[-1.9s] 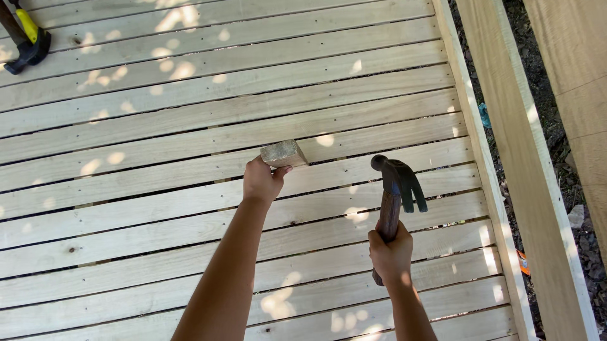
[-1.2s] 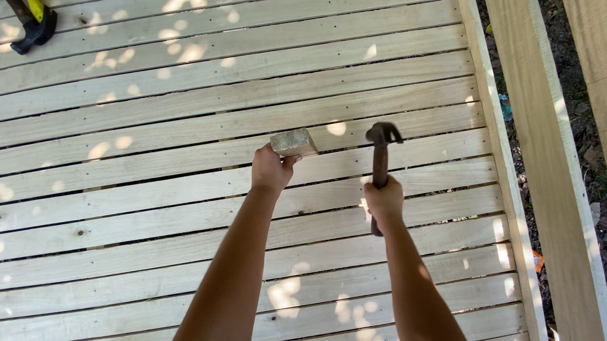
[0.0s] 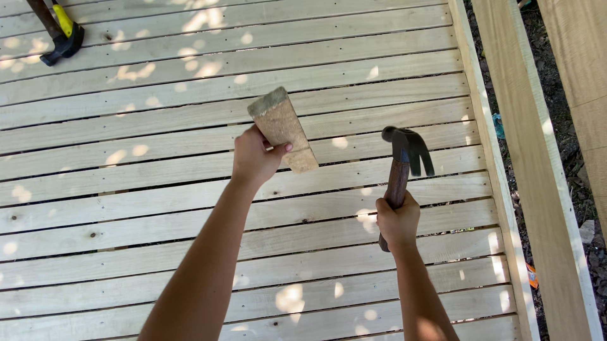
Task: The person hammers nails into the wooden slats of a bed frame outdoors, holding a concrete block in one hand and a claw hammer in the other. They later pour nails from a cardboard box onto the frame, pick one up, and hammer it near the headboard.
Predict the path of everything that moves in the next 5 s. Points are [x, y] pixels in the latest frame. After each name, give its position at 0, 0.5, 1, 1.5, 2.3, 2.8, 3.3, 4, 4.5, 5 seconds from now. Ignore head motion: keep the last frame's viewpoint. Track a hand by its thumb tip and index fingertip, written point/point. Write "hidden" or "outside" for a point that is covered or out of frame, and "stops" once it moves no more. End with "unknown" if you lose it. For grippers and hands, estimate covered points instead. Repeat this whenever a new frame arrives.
wooden wedge block: [285, 131] [310, 214] [205, 219] [201, 235] outside outside outside outside outside outside
claw hammer with brown wooden handle: [397, 185] [370, 212] [258, 179] [282, 243] outside outside outside outside outside outside
left hand: [292, 144]/[281, 133] [298, 225]/[304, 208] [214, 225]/[208, 233] [209, 236]/[202, 235] outside outside outside outside outside outside
right hand: [381, 202]/[385, 206] [354, 224]/[357, 228] [254, 200]/[259, 198] [276, 258]/[280, 261] outside outside outside outside outside outside

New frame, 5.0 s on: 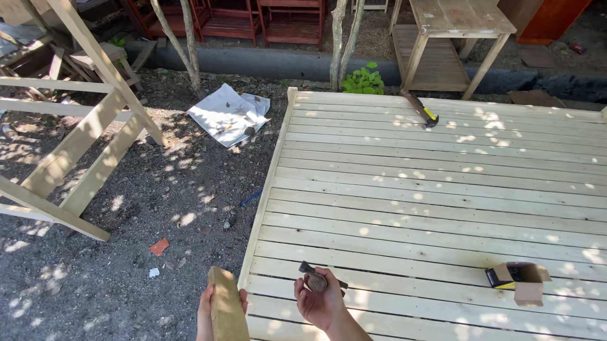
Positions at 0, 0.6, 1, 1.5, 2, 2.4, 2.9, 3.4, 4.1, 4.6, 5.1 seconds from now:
wooden wedge block: [228, 311] [137, 260] [161, 223] [210, 180] [252, 139] [300, 128] [311, 119] [314, 124] [329, 149] [340, 155] [332, 137]
claw hammer with brown wooden handle: [318, 280] [226, 243] [221, 243] [261, 245] [278, 187] [285, 185] [287, 170] [302, 154] [330, 174] [333, 174] [337, 174]
left hand: [208, 284]/[229, 279] [128, 238]/[141, 241] [158, 194]/[170, 207] [208, 157]/[216, 169] [256, 118]/[259, 131] [308, 109]/[309, 123] [322, 105]/[326, 110] [313, 129]/[326, 119] [325, 155]/[340, 144] [348, 155]/[347, 159] [341, 134]/[338, 144]
right hand: [314, 265]/[309, 275] [215, 230]/[218, 235] [222, 230]/[218, 236] [267, 234]/[264, 238] [284, 180]/[279, 184] [293, 181]/[288, 184] [287, 167]/[294, 166] [300, 147]/[310, 152] [329, 170]/[328, 169] unknown

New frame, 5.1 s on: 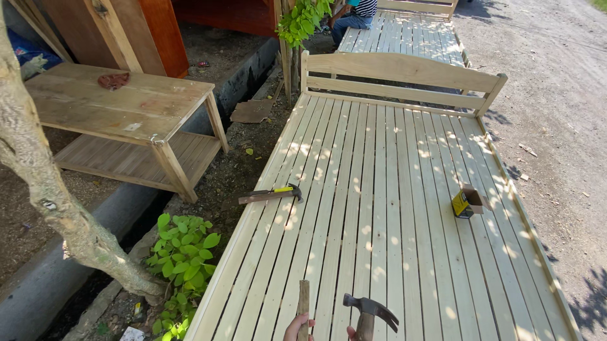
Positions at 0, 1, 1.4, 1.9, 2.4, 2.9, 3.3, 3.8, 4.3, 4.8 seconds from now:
wooden wedge block: [303, 317] outside outside outside outside outside [3, 170] [36, 153] [96, 156] [184, 157]
claw hammer with brown wooden handle: [366, 324] outside [112, 332] [78, 303] [29, 272] [22, 212] [26, 185] [30, 173] [79, 175] [174, 171]
left hand: [311, 301]/[312, 309] outside outside outside outside outside [8, 164]/[3, 158] [38, 153]/[49, 144] [97, 157]/[107, 150] [186, 157]/[194, 149]
right hand: [339, 327]/[334, 324] outside [106, 330]/[98, 330] [74, 309]/[63, 310] [29, 280]/[19, 278] [19, 216]/[14, 213] [18, 190]/[20, 187] [16, 176]/[29, 174] [70, 175]/[81, 173] [162, 171]/[173, 172]

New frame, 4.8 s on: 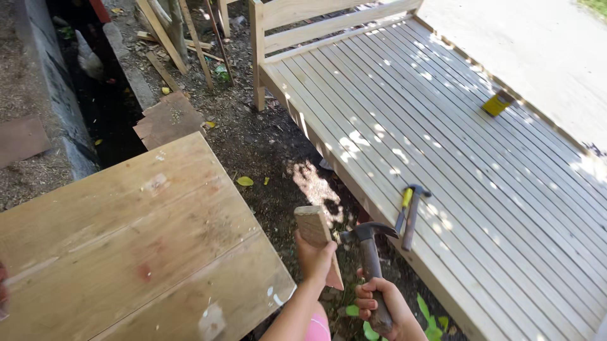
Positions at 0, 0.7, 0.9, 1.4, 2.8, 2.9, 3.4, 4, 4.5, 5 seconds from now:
wooden wedge block: [320, 244] [327, 148] [308, 132] [268, 120] [258, 122] [263, 118] [309, 130] [333, 112] stops
claw hammer with brown wooden handle: [373, 270] [376, 111] [358, 67] [299, 71] [282, 91] [296, 101] [345, 115] [361, 112] [373, 104] [396, 126]
left hand: [331, 242]/[308, 224] [341, 127]/[322, 124] [318, 109]/[304, 110] [277, 101]/[260, 99] [265, 102]/[250, 105] [272, 98]/[259, 98] [316, 103]/[286, 106] [337, 118]/[329, 107] [379, 125]/[371, 132] [395, 141]/[389, 143]
right hand: [365, 286]/[358, 272] [374, 145]/[363, 141] [352, 105]/[345, 100] [298, 99]/[300, 97] [284, 114]/[285, 114] [297, 123]/[298, 124] [336, 137]/[337, 139] [343, 131]/[345, 133] [352, 133]/[355, 135] [371, 147]/[372, 146]

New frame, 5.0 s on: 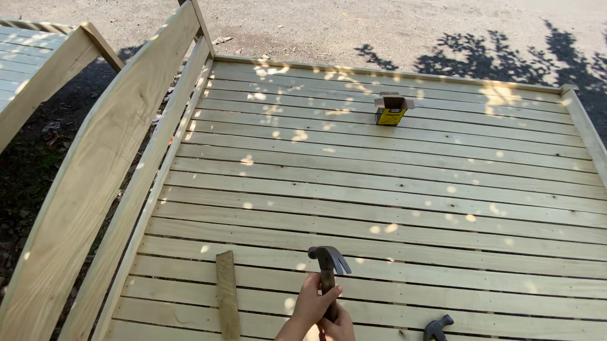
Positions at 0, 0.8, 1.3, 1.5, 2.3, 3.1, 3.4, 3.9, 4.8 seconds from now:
claw hammer with brown wooden handle: [328, 289] [327, 219] [329, 205] [336, 184] [344, 215] stops
yellow cardboard nail box: [392, 110] [392, 110] [392, 110] [392, 110] [392, 110] [392, 110] [392, 110] [392, 110] [393, 137]
left hand: [338, 288]/[330, 284] [300, 239]/[289, 222] [299, 250]/[289, 231] [299, 251]/[290, 233] [296, 248]/[287, 229] [371, 226]/[372, 207] [367, 224]/[360, 206] stops
right hand: [317, 316]/[316, 308] [326, 235]/[328, 234] [329, 220]/[331, 219] [334, 202]/[337, 205] [385, 237]/[395, 230] [377, 249]/[388, 236] [372, 255]/[383, 242] [389, 204]/[394, 196] [389, 144]/[386, 137]

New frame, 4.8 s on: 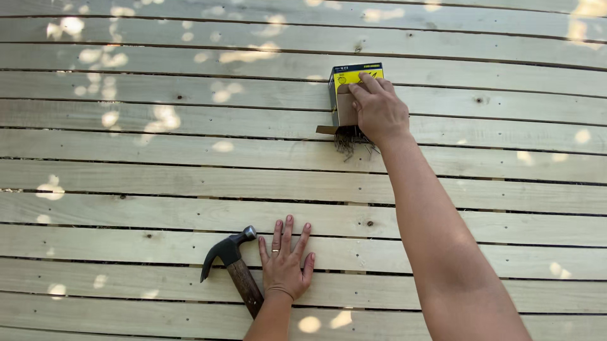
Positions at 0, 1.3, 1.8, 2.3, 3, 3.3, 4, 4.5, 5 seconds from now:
claw hammer with brown wooden handle: [242, 279] [242, 279] [242, 279] [242, 279] [242, 279] [242, 279] [268, 224] outside outside
yellow cardboard nail box: [355, 99] [363, 79] [361, 206] [343, 244] [343, 244] [343, 244] [343, 244] [343, 244] hidden
single small nail: hidden [406, 181] [406, 181] [424, 200] [415, 255] [362, 315] outside hidden hidden
left hand: [311, 255]/[308, 225] [312, 257]/[309, 227] [312, 254]/[307, 225] [304, 259]/[300, 224] [306, 246]/[300, 217] [300, 236]/[304, 223] outside/[179, 332] outside outside
right hand: [356, 104]/[351, 87] [393, 88]/[389, 89] [394, 216]/[395, 224] [414, 185]/[414, 190] [415, 257]/[411, 260] [363, 312]/[360, 313] [284, 247]/[296, 227] outside outside

